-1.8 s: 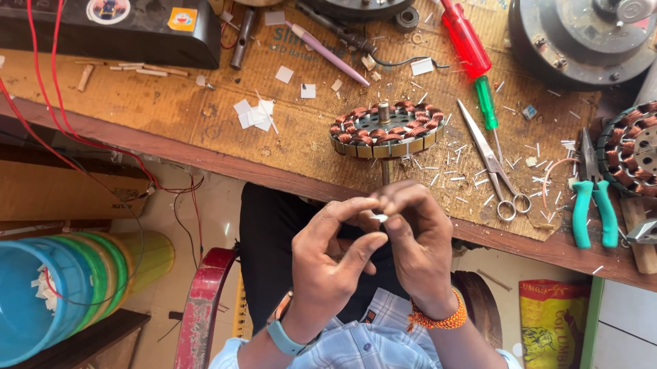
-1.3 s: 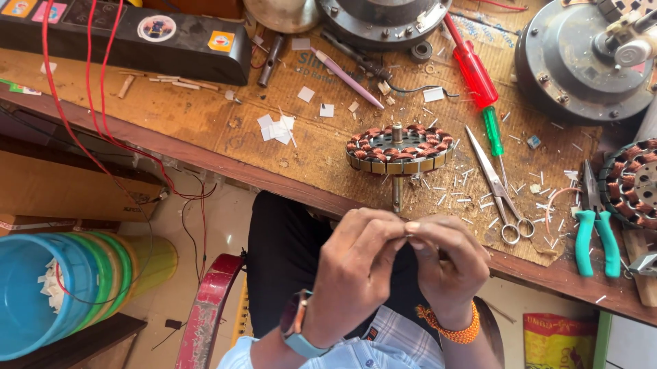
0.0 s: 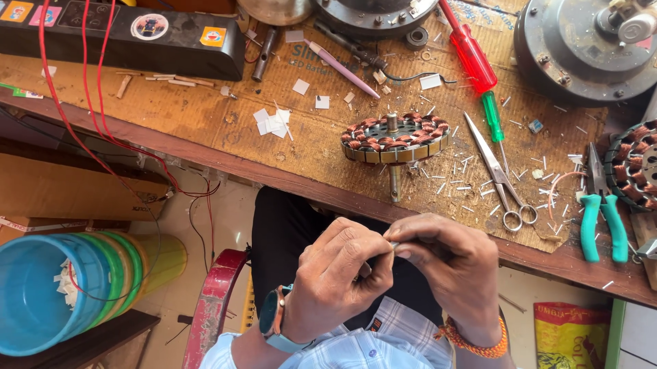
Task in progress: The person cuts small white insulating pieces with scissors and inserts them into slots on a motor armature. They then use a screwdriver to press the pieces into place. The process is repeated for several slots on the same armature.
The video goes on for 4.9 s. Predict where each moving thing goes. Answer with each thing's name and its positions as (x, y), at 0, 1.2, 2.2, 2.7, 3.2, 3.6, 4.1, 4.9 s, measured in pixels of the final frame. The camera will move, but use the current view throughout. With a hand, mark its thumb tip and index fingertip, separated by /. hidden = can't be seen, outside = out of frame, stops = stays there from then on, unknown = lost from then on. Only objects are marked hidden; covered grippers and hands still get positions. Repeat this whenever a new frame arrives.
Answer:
small white insulating piece: (394, 244) (394, 245) (402, 251) (394, 274) (455, 257) (461, 247) (468, 228) (474, 188)
left hand: (393, 250)/(383, 244) (391, 249)/(385, 237) (398, 277)/(397, 236) (392, 279)/(387, 266) (405, 259)/(412, 194) (372, 165)/(393, 107) (384, 153)/(393, 110) (384, 159)/(395, 127)
right hand: (394, 248)/(398, 237) (395, 247)/(401, 234) (407, 244)/(410, 228) (401, 266)/(401, 256) (463, 259)/(452, 244) (471, 249)/(461, 243) (477, 228)/(469, 225) (483, 187)/(484, 184)

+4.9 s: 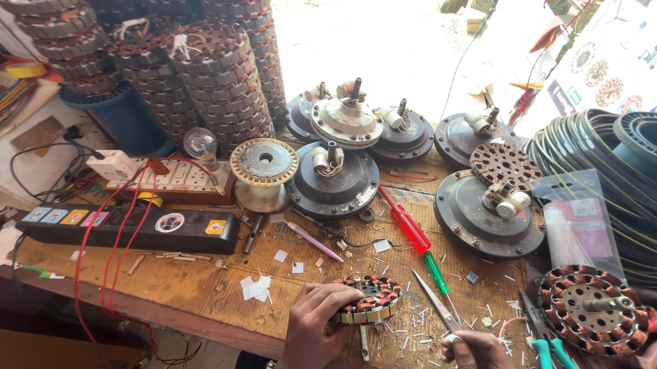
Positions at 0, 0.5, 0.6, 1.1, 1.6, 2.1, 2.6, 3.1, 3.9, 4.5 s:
small white insulating piece: (452, 339) (452, 344) (449, 344) (447, 348) (442, 344) (440, 342) (440, 340) (467, 331) (423, 339) (420, 350)
left hand: (353, 320)/(357, 292) (353, 318)/(350, 295) (350, 317)/(350, 294) (342, 322)/(343, 296) (338, 317)/(341, 294) (338, 317)/(340, 293) (335, 317)/(337, 292) (357, 316)/(351, 288) (354, 313)/(353, 291) (343, 320)/(349, 291)
right hand: (459, 338)/(460, 334) (458, 339)/(460, 333) (456, 339)/(456, 334) (458, 352)/(455, 343) (452, 347)/(450, 342) (448, 343)/(448, 338) (448, 343)/(448, 338) (464, 328)/(465, 321) (434, 341)/(431, 337) (427, 352)/(426, 347)

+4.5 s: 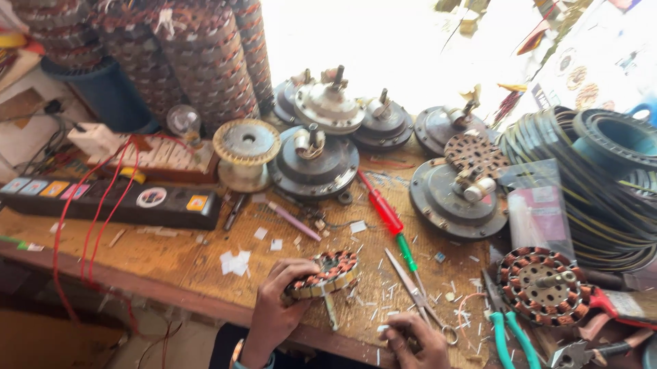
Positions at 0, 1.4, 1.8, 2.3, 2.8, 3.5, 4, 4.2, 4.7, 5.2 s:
copper-wound motor armature with shaft: (323, 276) (324, 277) (323, 276) (324, 276) (326, 275) (335, 274) (339, 264) (344, 281) (343, 274) (348, 269)
small white insulating piece: (383, 328) (384, 333) (384, 332) (383, 333) (384, 332) (385, 329) (404, 323) (395, 313) (353, 297) (357, 292)
left hand: (309, 297)/(315, 270) (314, 295)/(317, 273) (313, 295)/(317, 274) (314, 296)/(317, 273) (321, 296)/(323, 270) (333, 296)/(332, 263) (346, 277)/(339, 252) (358, 291)/(350, 264) (352, 283)/(346, 259) (355, 282)/(354, 250)
right hand: (389, 330)/(388, 325) (390, 334)/(388, 330) (390, 334)/(388, 329) (388, 335)/(387, 331) (390, 334)/(388, 327) (391, 332)/(389, 326) (409, 323)/(407, 317) (396, 313)/(398, 309) (359, 297)/(360, 291) (363, 295)/(365, 289)

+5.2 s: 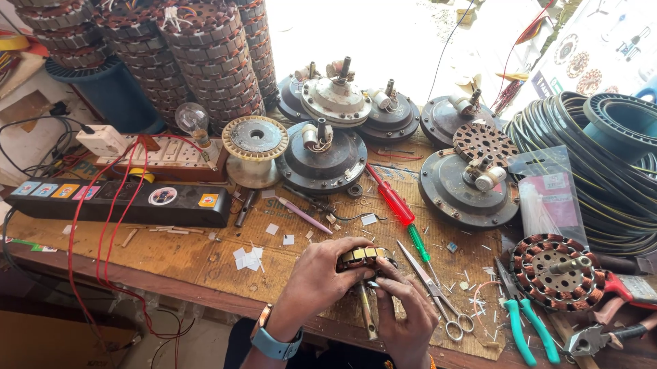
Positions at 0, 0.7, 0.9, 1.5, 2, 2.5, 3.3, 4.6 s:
copper-wound motor armature with shaft: (363, 261) (364, 264) (362, 266) (369, 265) (369, 266) (360, 265) (368, 277) (371, 271)
small white insulating piece: (373, 284) (369, 285) (372, 287) (380, 285) (377, 283) (365, 288) (388, 274) (386, 271)
left hand: (371, 274)/(369, 242) (367, 273)/(369, 242) (371, 272)/(372, 239) (373, 276)/(375, 245) (369, 272)/(375, 245) (368, 273)/(375, 248) (380, 285)/(382, 259) (384, 285)/(387, 251)
right hand: (379, 286)/(381, 280) (373, 286)/(376, 279) (379, 286)/(381, 280) (383, 288)/(388, 282) (383, 285)/(385, 277) (375, 284)/(373, 285) (392, 273)/(399, 267) (396, 280)/(394, 269)

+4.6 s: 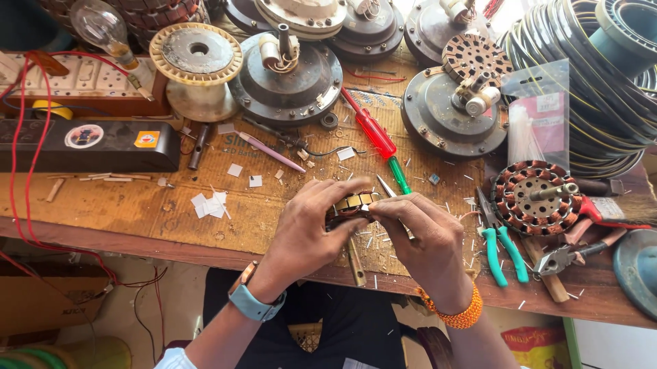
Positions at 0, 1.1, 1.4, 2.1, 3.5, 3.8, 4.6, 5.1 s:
copper-wound motor armature with shaft: (349, 208) (345, 214) (347, 216) (358, 210) (346, 201) (349, 201) (331, 227) (328, 236)
small white insulating piece: (365, 207) (354, 219) (356, 221) (366, 212) hidden hidden (346, 239) (334, 248)
left hand: (363, 221)/(366, 184) (350, 222)/(359, 195) (351, 229)/(359, 200) (363, 220)/(362, 194) (357, 205)/(360, 180) (357, 207)/(362, 177) (335, 243)/(331, 209) (329, 272)/(322, 223)
right hand: (376, 215)/(374, 205) (365, 224)/(365, 216) (367, 228)/(367, 217) (379, 221)/(372, 211) (369, 209)/(361, 194) (367, 211)/(363, 199) (353, 243)/(342, 211) (344, 254)/(330, 210)

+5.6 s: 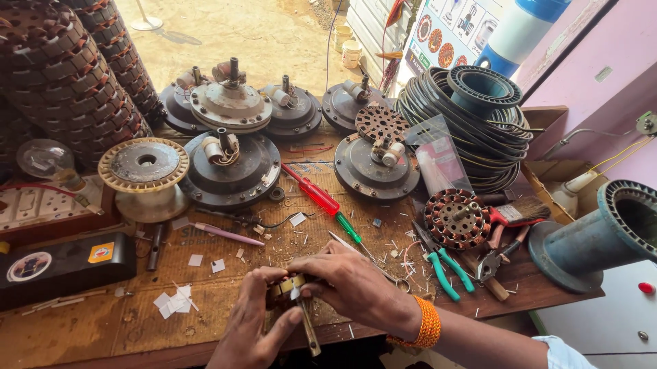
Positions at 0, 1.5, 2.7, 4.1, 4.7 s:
copper-wound motor armature with shaft: (288, 289) (303, 302) (308, 306) (307, 305) (318, 293)
small white insulating piece: (296, 293) (318, 308) (324, 312) (321, 315) (333, 307)
left hand: (300, 308)/(282, 274) (323, 313)/(295, 288) (327, 315)/(302, 291) (326, 319)/(299, 295) (317, 315)/(312, 282)
right hand: (304, 295)/(289, 266) (323, 313)/(305, 275) (321, 315)/(314, 282) (321, 320)/(310, 285) (363, 302)/(356, 304)

